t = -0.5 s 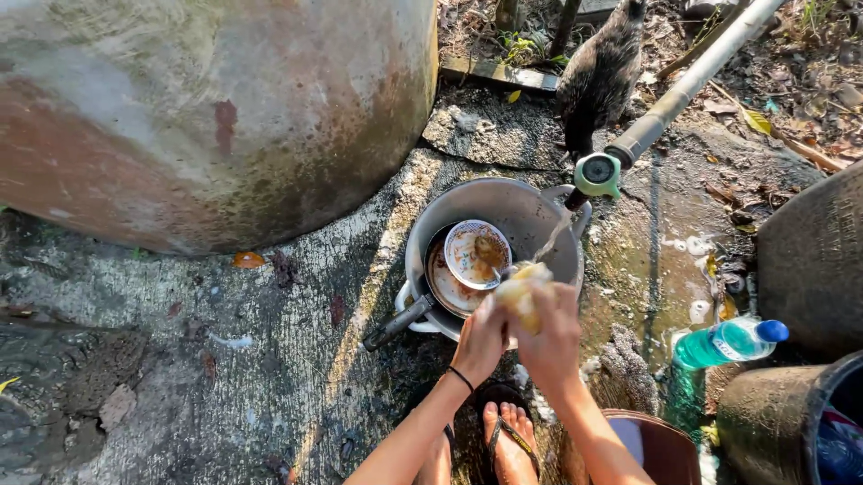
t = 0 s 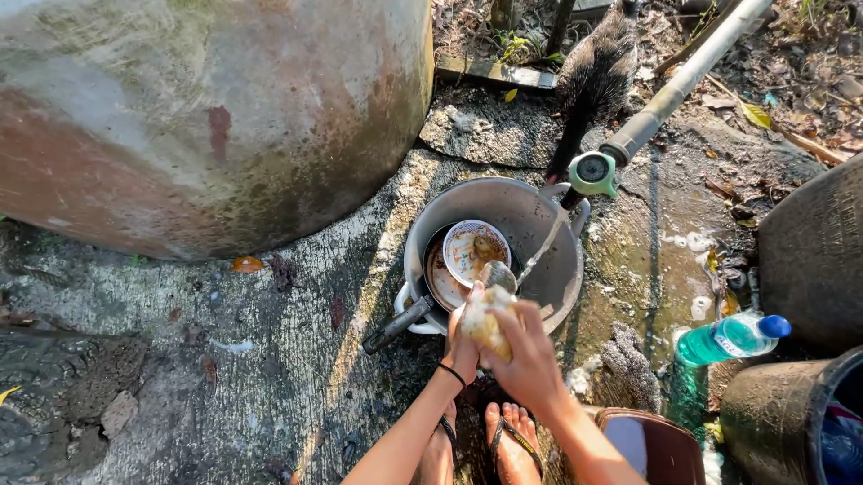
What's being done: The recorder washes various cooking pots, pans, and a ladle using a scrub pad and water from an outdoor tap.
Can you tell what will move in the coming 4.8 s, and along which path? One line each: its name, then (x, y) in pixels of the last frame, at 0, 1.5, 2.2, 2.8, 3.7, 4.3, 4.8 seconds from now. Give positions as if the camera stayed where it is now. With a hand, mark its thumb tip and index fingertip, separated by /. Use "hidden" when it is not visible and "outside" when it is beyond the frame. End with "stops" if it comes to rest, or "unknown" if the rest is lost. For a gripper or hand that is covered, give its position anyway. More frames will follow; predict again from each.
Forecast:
yellow soapy scrub pad: (487, 323) (525, 308) hidden hidden hidden hidden hidden
dark stone pestle: (496, 282) (527, 266) (540, 284) (563, 234) (553, 262) (549, 237) (543, 234)
left hand: (479, 289)/(497, 303) (501, 253)/(541, 274) (544, 240)/(557, 251) (561, 180)/(569, 192) (565, 198)/(565, 204) (532, 226)/(532, 223) (555, 244)/(526, 222)
right hand: (489, 331)/(501, 303) (527, 320)/(544, 285) unknown

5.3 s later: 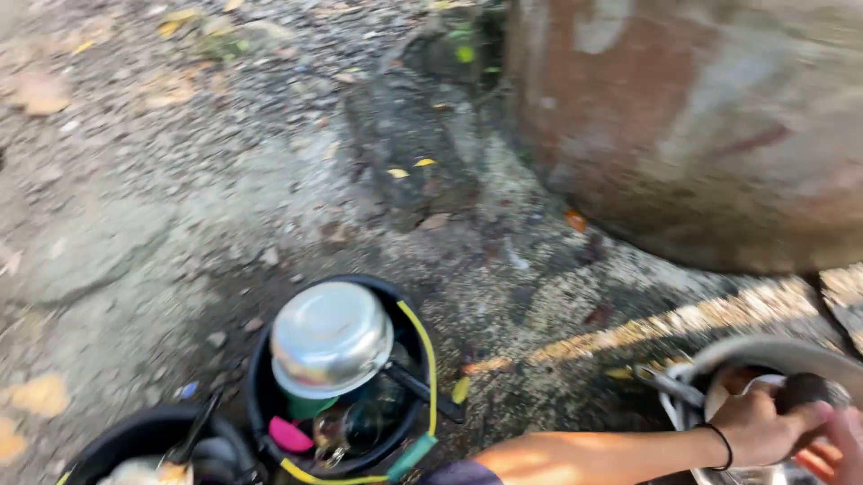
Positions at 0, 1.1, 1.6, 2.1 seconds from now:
dark stone pestle: (805, 399) (448, 319) (449, 316) (461, 312)
left hand: (826, 414)/(781, 404) (410, 350)/(402, 326) (398, 347)/(398, 324) (402, 356)/(402, 307)
right hand: (845, 427)/(849, 405) (455, 319)/(464, 299) (456, 320)/(467, 301) (477, 316)/(484, 292)

